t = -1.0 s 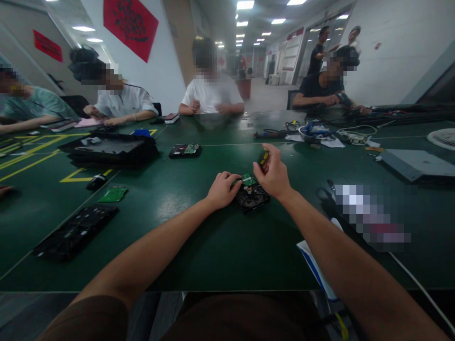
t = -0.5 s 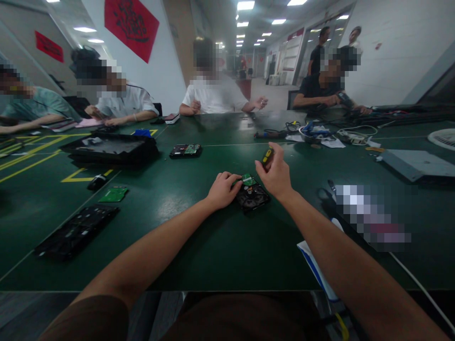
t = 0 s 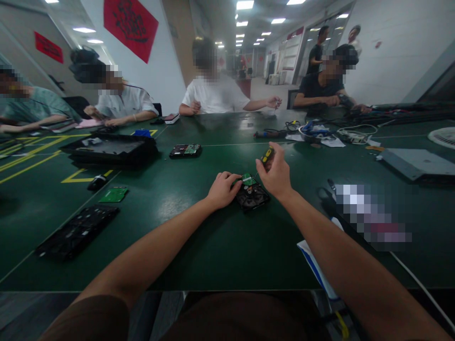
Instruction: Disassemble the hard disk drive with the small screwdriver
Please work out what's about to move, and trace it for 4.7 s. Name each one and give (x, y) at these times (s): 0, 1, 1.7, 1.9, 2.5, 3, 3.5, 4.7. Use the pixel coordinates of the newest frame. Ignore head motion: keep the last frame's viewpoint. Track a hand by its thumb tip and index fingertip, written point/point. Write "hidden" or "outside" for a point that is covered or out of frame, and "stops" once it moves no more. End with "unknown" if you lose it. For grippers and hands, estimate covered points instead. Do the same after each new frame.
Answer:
black hard disk drive with green circuit board: (252, 192) (252, 192) (252, 192) (252, 192) (251, 194) (233, 183) (233, 183) (251, 192)
left hand: (241, 182)/(242, 177) (241, 182)/(242, 177) (241, 182)/(243, 177) (241, 182)/(242, 177) (241, 182)/(242, 176) (275, 185)/(283, 174) (344, 198)/(367, 182) (239, 199)/(243, 180)
right hand: (259, 161)/(269, 142) (252, 165)/(255, 146) (256, 162)/(262, 144) (256, 162)/(262, 144) (259, 161)/(265, 143) unknown

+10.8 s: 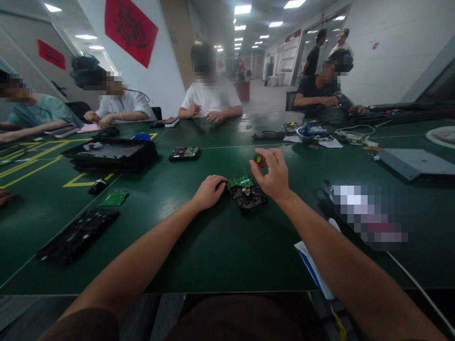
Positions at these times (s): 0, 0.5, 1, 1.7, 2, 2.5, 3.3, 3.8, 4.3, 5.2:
small black and yellow screwdriver: (259, 162) (257, 158) (248, 155) (259, 162) (257, 164) (261, 164) (265, 162) stops
left hand: (224, 184)/(229, 182) (225, 184)/(228, 182) (224, 184)/(228, 182) (225, 183)/(229, 182) (229, 184)/(230, 179) (233, 181)/(236, 178) (247, 201)/(243, 181) (248, 210)/(244, 180) unknown
right hand: (256, 163)/(256, 149) (256, 161)/(252, 149) (245, 155)/(244, 151) (256, 165)/(255, 152) (257, 168)/(258, 152) (257, 169)/(259, 150) (262, 169)/(267, 149) (263, 167)/(270, 149) stops

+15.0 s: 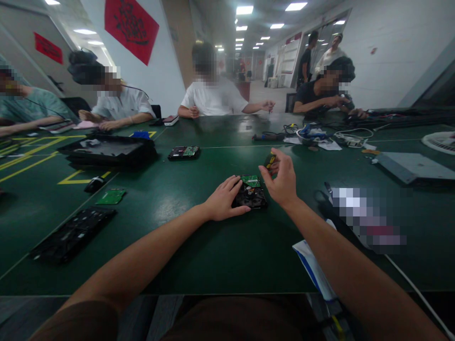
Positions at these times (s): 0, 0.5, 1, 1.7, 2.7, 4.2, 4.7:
right hand: (264, 168)/(272, 148) (265, 168)/(272, 149) (267, 167)/(272, 147) (267, 167)/(272, 146) (263, 156)/(266, 155) (275, 137)/(257, 152) (274, 142)/(264, 157)

